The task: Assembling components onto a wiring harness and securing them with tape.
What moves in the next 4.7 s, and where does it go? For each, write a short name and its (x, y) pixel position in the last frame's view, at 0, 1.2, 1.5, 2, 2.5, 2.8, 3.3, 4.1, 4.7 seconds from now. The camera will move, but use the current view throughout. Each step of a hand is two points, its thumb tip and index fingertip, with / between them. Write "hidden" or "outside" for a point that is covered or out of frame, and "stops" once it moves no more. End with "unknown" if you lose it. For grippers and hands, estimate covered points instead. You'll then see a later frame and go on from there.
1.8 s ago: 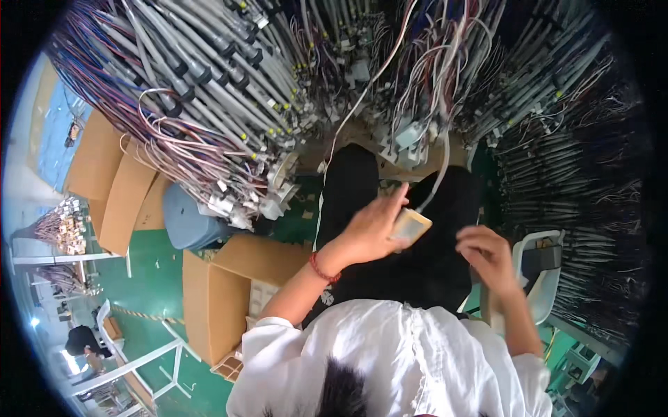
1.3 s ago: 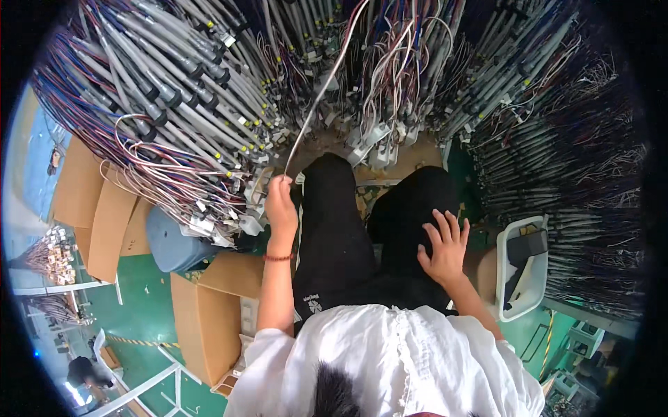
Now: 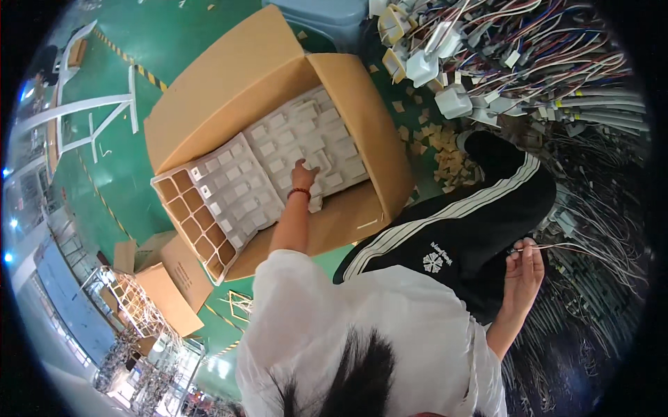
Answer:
red and white harness wire: (572, 247) (601, 326) (584, 359) (583, 359) (590, 351) (601, 335) (597, 338) (593, 347) (586, 302)
white square housing with tan rim: hidden (565, 336) (562, 344) (561, 347) (564, 347) (563, 340) (557, 337) (566, 354) (554, 317)
left hand: (320, 169)/(305, 159) (527, 291)/(554, 293) (528, 300)/(554, 304) (527, 302)/(555, 308) (529, 299)/(558, 309) (535, 290)/(554, 301) (543, 283)/(559, 294) (534, 331)/(564, 299) (544, 280)/(551, 269)
right hand: (532, 250)/(526, 240) (555, 320)/(562, 318) (542, 328)/(552, 336) (535, 333)/(546, 340) (538, 334)/(546, 340) (544, 324)/(550, 325) (551, 317)/(557, 317) (555, 326)/(562, 324) (549, 290)/(543, 271)

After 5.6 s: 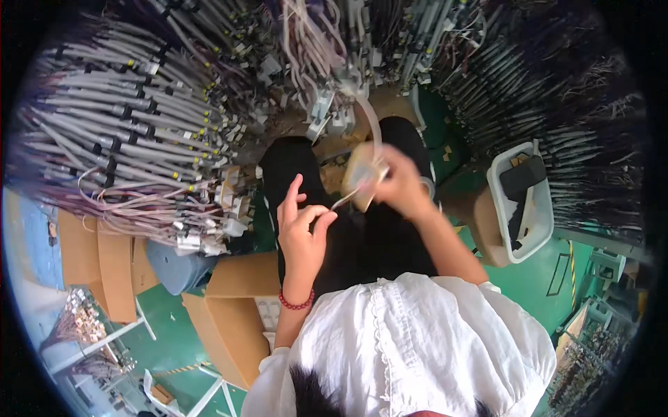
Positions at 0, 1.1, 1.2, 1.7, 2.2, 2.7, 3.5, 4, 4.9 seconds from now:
red and white harness wire: (373, 120) (361, 158) (368, 161) (371, 162) (370, 165) (371, 162) (306, 170) (317, 174) (305, 100)
white square housing with tan rim: (364, 175) (347, 125) (347, 125) (347, 125) (347, 125) (347, 125) (347, 125) (347, 125) (365, 140)
left hand: (326, 217)/(322, 216) (344, 235)/(334, 203) (342, 237)/(339, 203) (301, 219)/(359, 198) (324, 225)/(357, 207) (320, 233)/(357, 218) (273, 268)/(294, 236) (284, 264)/(299, 233) (318, 209)/(326, 214)
right hand: (358, 185)/(361, 154) (353, 220)/(353, 219) (353, 222)/(354, 221) (345, 226)/(346, 222) (339, 231)/(339, 225) (339, 233)/(335, 216) (309, 228)/(296, 225) (325, 234)/(326, 230) (461, 198)/(461, 181)

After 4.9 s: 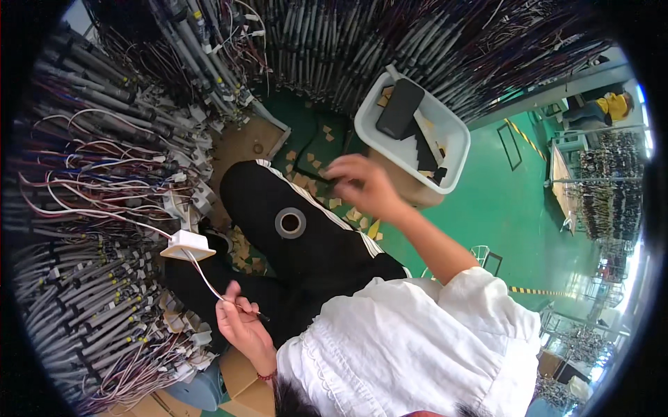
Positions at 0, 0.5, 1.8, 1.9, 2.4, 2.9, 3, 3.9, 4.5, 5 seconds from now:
red and white harness wire: (146, 226) (139, 220) (137, 215) (135, 218) (223, 254) (206, 262) (206, 263) (205, 264) (206, 267) (208, 262)
white square housing with tan rim: (188, 246) (187, 239) (180, 238) (176, 243) (180, 243) (164, 274) (166, 272) (162, 274) stops
dark gray foam pad: hidden hidden (426, 150) (433, 144) (274, 241) (242, 297) (241, 297) (237, 283) (236, 284) (223, 276)
small tan backing paper: hidden hidden hidden hidden hidden hidden hidden (234, 277) (233, 242) (233, 242)
left hand: (221, 303)/(232, 300) (218, 299)/(228, 296) (217, 294)/(226, 287) (216, 292)/(226, 286) (242, 280)/(249, 268) (228, 301)/(235, 287) (228, 302)/(235, 288) (229, 298)/(236, 287) (226, 299)/(230, 289) (232, 292)/(236, 283)
right hand: (342, 190)/(330, 176) (434, 164)/(439, 158) (431, 142)/(432, 138) (435, 142)/(436, 137) (286, 244)/(285, 237) (248, 292)/(246, 292) (248, 293)/(245, 291) (242, 280)/(244, 280) (235, 272)/(231, 269) (225, 264)/(225, 268)

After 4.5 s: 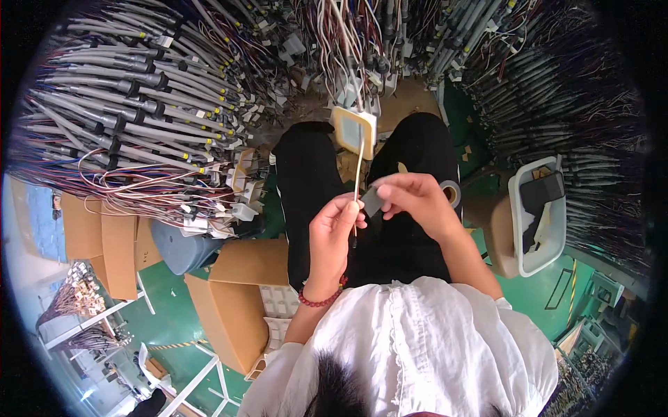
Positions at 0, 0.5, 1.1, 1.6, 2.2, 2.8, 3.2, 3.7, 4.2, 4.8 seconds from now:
red and white harness wire: (359, 165) (366, 163) (377, 159) (385, 158) (387, 149) (359, 114) (373, 118) (432, 94) (428, 85) (415, 90)
white square housing with tan rim: (355, 131) (358, 130) (377, 138) (374, 139) (375, 143) (380, 182) (366, 225) (366, 236) (364, 229) (372, 221)
dark gray foam pad: (372, 201) (364, 184) (371, 190) (380, 197) (392, 189) (381, 198) (373, 204) (362, 213) (369, 212) (378, 211)
left hand: (352, 205)/(360, 201) (365, 205)/(371, 200) (367, 209)/(374, 211) (375, 214)/(382, 214) (355, 206)/(346, 189) (387, 192)/(377, 168) (365, 222)/(334, 169) (380, 229)/(344, 168) (375, 226)/(358, 159) (379, 226)/(329, 162)
right hand: (384, 192)/(377, 186) (378, 178)/(372, 181) (402, 186)/(368, 185) (396, 193)/(368, 195) (394, 191)/(386, 197) (390, 197)/(395, 190) (392, 196)/(388, 192) (369, 205)/(366, 198) (372, 209)/(368, 200) (395, 217)/(373, 195)

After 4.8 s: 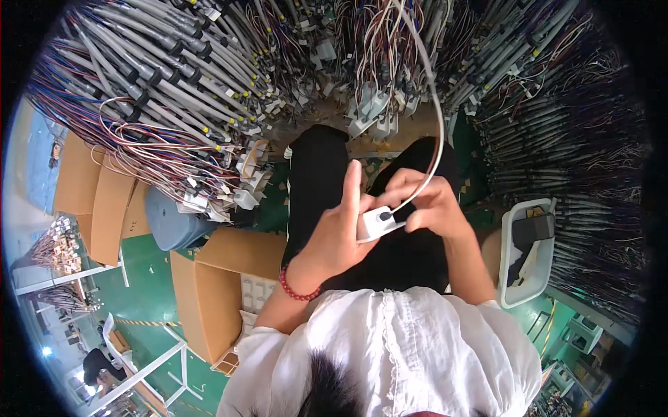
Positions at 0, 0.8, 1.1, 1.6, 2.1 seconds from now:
red and white harness wire: (438, 113) (457, 113) (486, 101) (454, 98) (414, 93)
white square housing with tan rim: (378, 224) (385, 234) (378, 228) (382, 232) (374, 205)
dark gray foam pad: (385, 216) (396, 225) (389, 219) (388, 212) (373, 176)
left hand: (382, 231)/(349, 163) (394, 243)/(365, 163) (386, 230)/(364, 158) (393, 239)/(361, 157) (370, 195)/(365, 151)
right hand: (402, 222)/(385, 199) (400, 242)/(384, 200) (395, 228)/(390, 214) (411, 209)/(387, 184) (423, 167)/(402, 167)

